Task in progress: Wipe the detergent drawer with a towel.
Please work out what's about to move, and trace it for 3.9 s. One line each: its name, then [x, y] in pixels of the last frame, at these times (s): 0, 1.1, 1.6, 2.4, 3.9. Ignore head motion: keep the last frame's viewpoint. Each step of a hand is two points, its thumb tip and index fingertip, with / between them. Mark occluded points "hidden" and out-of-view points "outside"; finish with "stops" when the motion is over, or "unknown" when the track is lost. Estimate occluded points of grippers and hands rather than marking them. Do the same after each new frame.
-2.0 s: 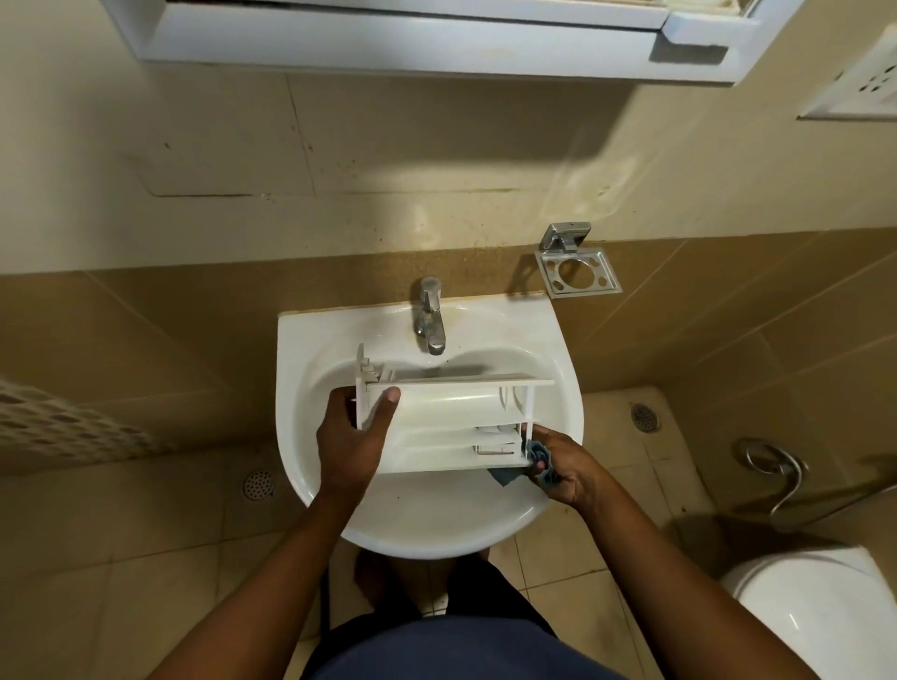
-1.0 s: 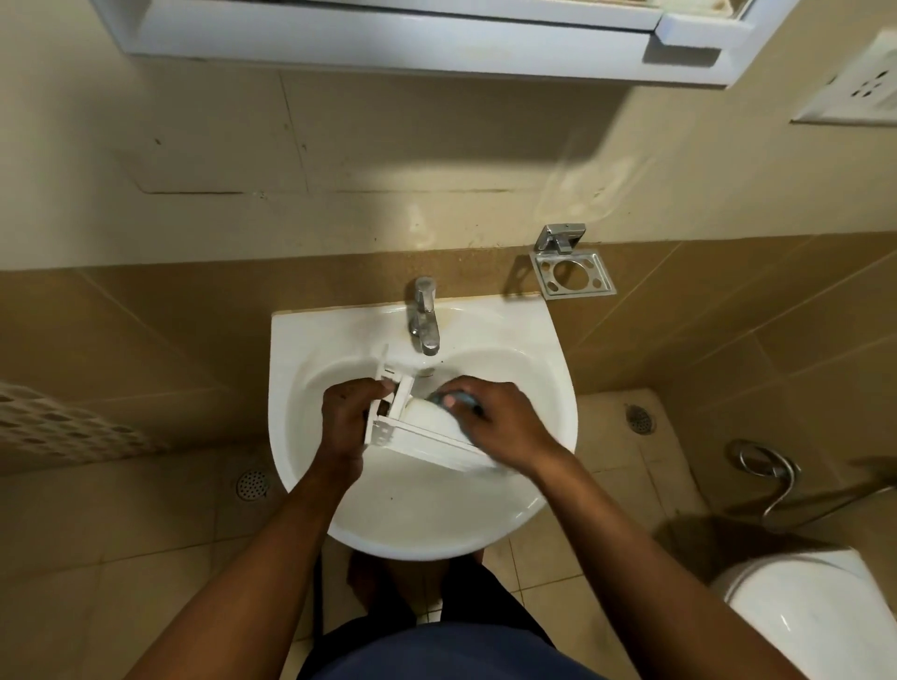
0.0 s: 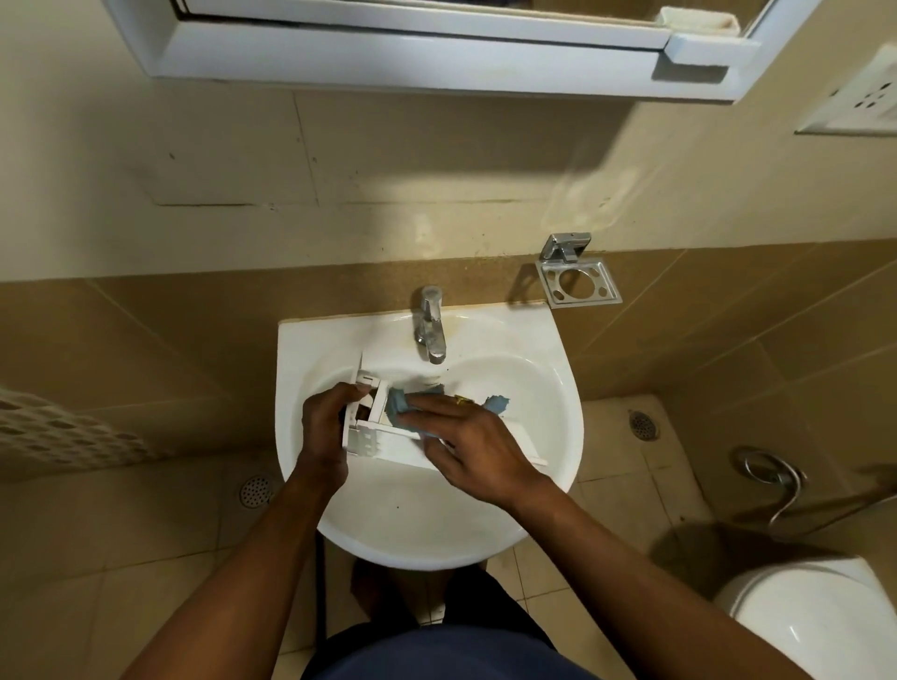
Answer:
white plastic detergent drawer: [418, 446] [420, 439] [433, 427] [434, 425] [424, 412]
blue cloth: [413, 407] [524, 435] [531, 423] [531, 429] [430, 428]
left hand: [362, 391]/[378, 397] [342, 351]/[359, 376] [353, 362]/[353, 381] [356, 361]/[366, 387] [362, 363]/[360, 396]
right hand: [427, 435]/[400, 412] [510, 390]/[485, 399] [531, 375]/[507, 383] [516, 403]/[504, 390] [448, 451]/[429, 427]

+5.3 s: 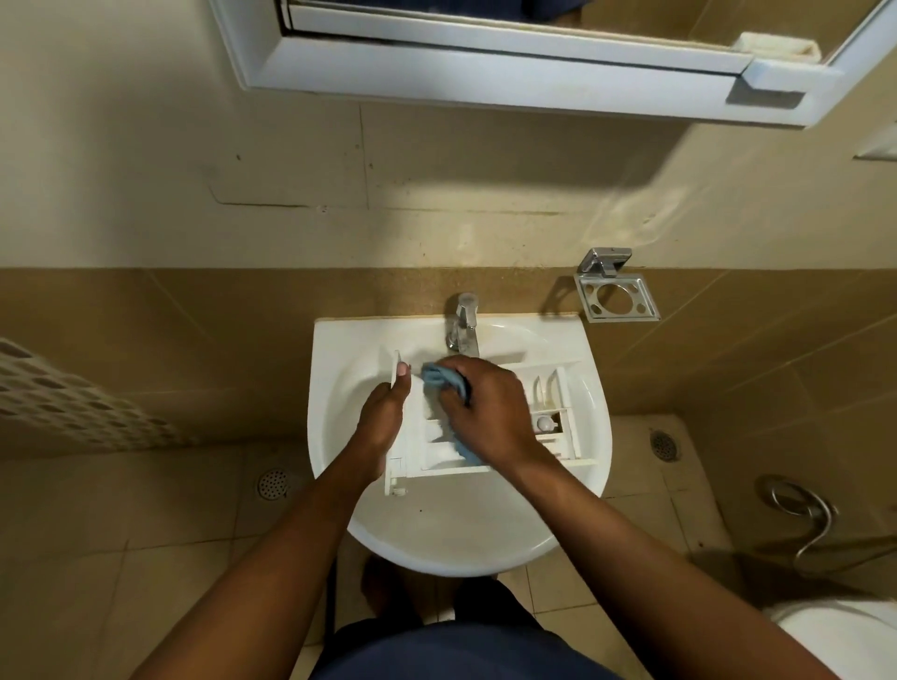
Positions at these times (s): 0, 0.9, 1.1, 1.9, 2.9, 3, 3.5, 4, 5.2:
white plastic detergent drawer: [446, 428] [465, 430] [465, 431] [469, 432] [461, 424] [465, 434] [474, 435] stops
blue cloth: [446, 384] [477, 472] [522, 446] [504, 405] [591, 453] [598, 448] [568, 430] [556, 394] [608, 366]
left hand: [402, 363]/[403, 377] [403, 368]/[402, 396] [407, 367]/[406, 396] [418, 367]/[421, 382] [395, 357]/[397, 395] [412, 365]/[406, 405] [432, 374]/[406, 405] [488, 339]/[475, 336] [587, 355]/[585, 316]
right hand: [447, 389]/[432, 371] [503, 493]/[471, 473] [530, 453]/[513, 438] [517, 387]/[503, 372] [600, 429]/[589, 437] [616, 423]/[605, 431] [582, 414]/[572, 411] [563, 387]/[552, 363] [650, 366]/[630, 346]

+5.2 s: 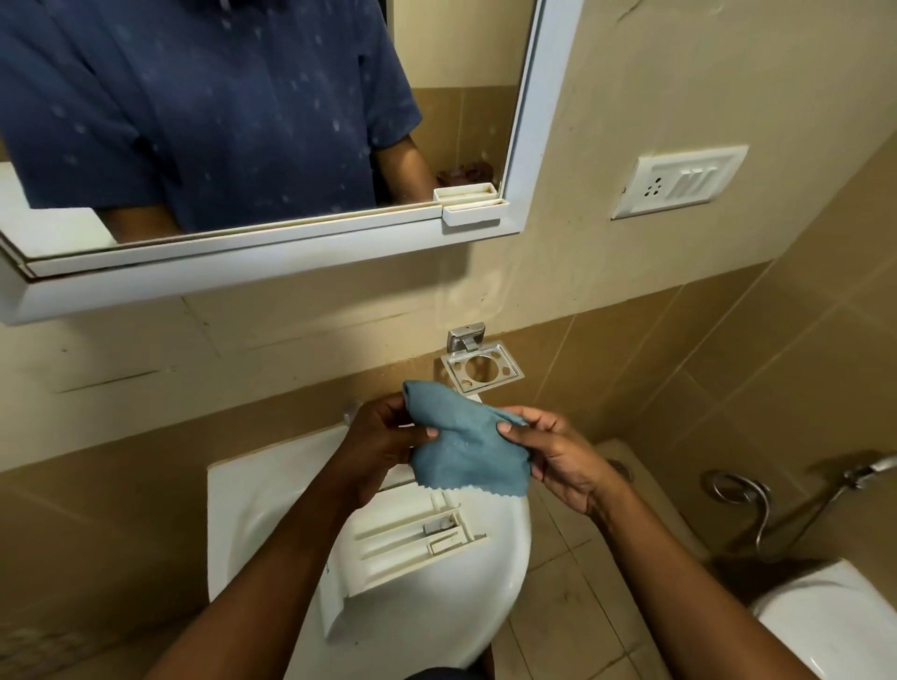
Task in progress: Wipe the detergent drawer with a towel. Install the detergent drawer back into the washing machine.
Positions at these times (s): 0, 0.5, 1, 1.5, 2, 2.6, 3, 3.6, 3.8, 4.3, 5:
white plastic detergent drawer: [399, 536] [399, 536] [399, 536] [399, 536] [400, 535] [310, 600] outside hidden hidden hidden hidden
blue cloth: [468, 442] [486, 442] [474, 366] [479, 367] [479, 367] [479, 367] hidden hidden hidden hidden hidden
left hand: [444, 439]/[439, 400] [449, 415]/[448, 406] [458, 380]/[440, 360] [321, 479]/[313, 489] [339, 536]/[325, 551] [221, 677]/outside unknown
right hand: [500, 431]/[485, 416] [518, 423]/[512, 415] [496, 358]/[498, 348] [478, 437]/[471, 429] [462, 509]/[452, 506] [323, 600]/[311, 583] outside unknown

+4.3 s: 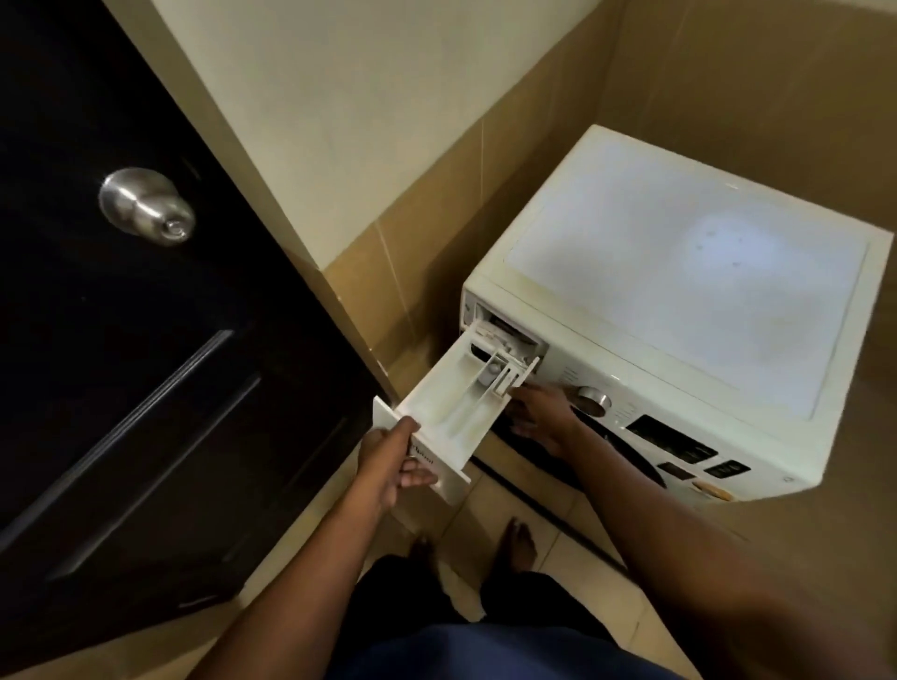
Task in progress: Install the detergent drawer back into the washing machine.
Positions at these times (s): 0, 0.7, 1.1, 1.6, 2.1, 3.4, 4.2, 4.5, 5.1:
white plastic detergent drawer: [455, 402] [453, 384] [451, 380] [459, 376] [469, 368] [480, 360] [497, 338] stops
left hand: [420, 428]/[417, 437] [410, 407]/[408, 413] [409, 404]/[404, 407] [424, 397]/[420, 400] [433, 373]/[437, 391] [437, 366]/[439, 380] [462, 338]/[469, 332] [473, 333]/[481, 325] [484, 332]/[489, 337]
right hand: [506, 392]/[506, 390] [473, 397]/[468, 397] [472, 391]/[465, 393] [489, 381]/[478, 384] [513, 385]/[505, 383] [489, 423]/[493, 422] [528, 363]/[536, 369] [537, 348]/[538, 364] [538, 356]/[536, 364]

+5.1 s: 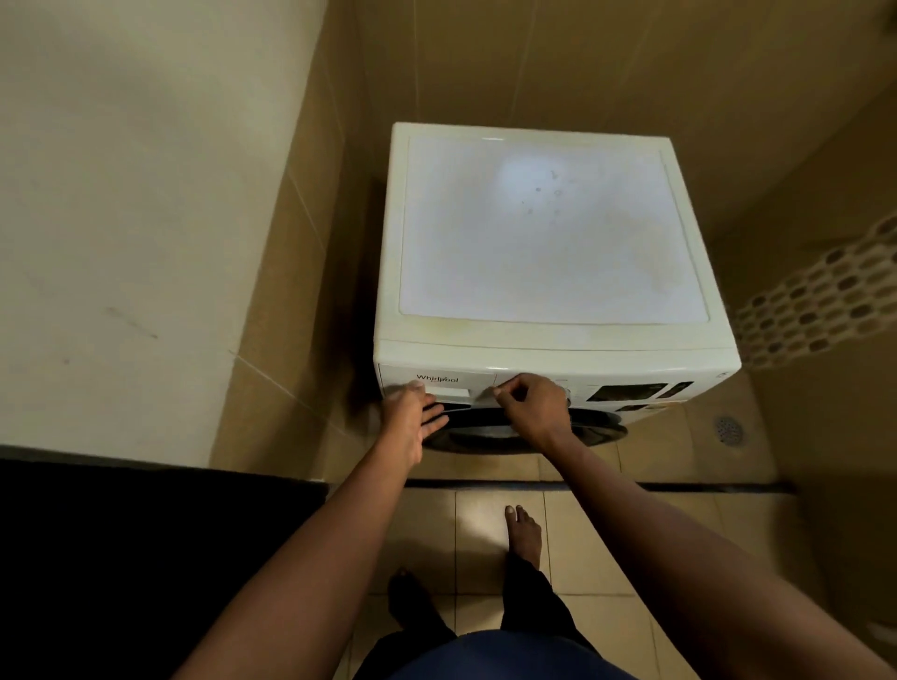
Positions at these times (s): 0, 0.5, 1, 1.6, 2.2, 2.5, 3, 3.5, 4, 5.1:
white plastic detergent drawer: [439, 383] [440, 378] [440, 379] [441, 392] [440, 424] [441, 430] [441, 429] [441, 400] [440, 379] [440, 424]
left hand: [423, 389]/[427, 388] [431, 396]/[436, 387] [449, 366]/[443, 373] [448, 385]/[442, 392] [447, 452]/[445, 450] [450, 464]/[447, 463] [449, 467]/[445, 466] [446, 413]/[445, 419] [444, 380]/[443, 385] [455, 452]/[450, 452]
right hand: [496, 388]/[500, 397] [513, 357]/[481, 340] [512, 350]/[481, 340] [512, 358]/[482, 343] [523, 367]/[482, 349] [518, 372]/[484, 347] [517, 369]/[485, 346] [528, 361]/[485, 344] [528, 358]/[484, 343] [522, 367]/[483, 347]

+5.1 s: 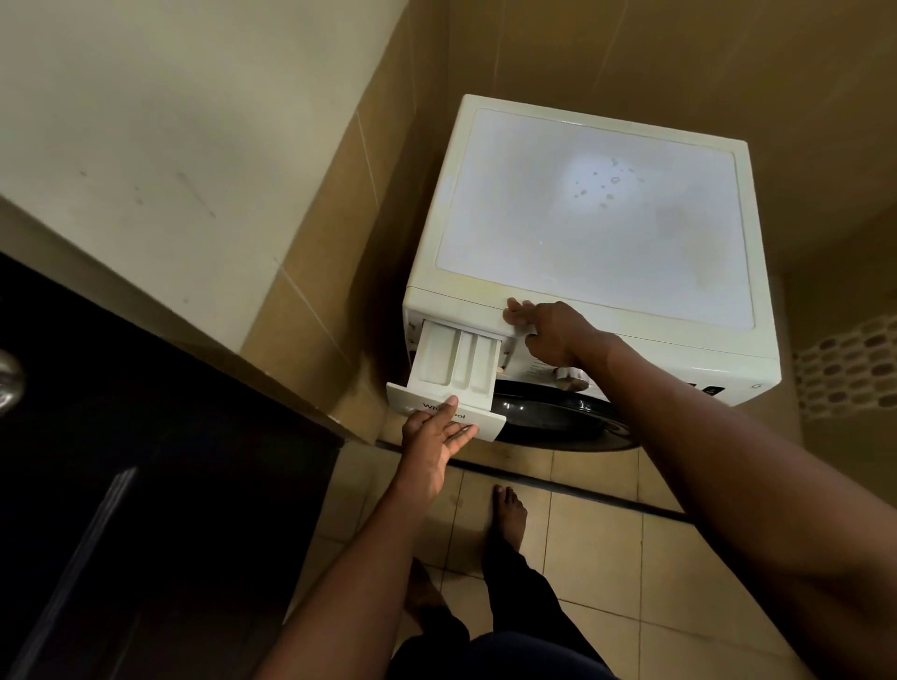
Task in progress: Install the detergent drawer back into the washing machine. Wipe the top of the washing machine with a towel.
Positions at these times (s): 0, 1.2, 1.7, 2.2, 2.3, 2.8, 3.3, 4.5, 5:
white plastic detergent drawer: [451, 379] [462, 343] [458, 339] [463, 342] [463, 342] [463, 342] [463, 342] hidden hidden
left hand: [460, 405]/[456, 406] [466, 350]/[461, 346] [462, 349]/[464, 345] [434, 359]/[433, 336] [447, 364]/[447, 338] [617, 420]/[625, 386] outside outside outside
right hand: [541, 339]/[506, 316] [545, 337]/[508, 312] [546, 337]/[508, 310] [546, 383]/[524, 343] [564, 405]/[549, 359] [723, 507]/[736, 455] outside outside outside

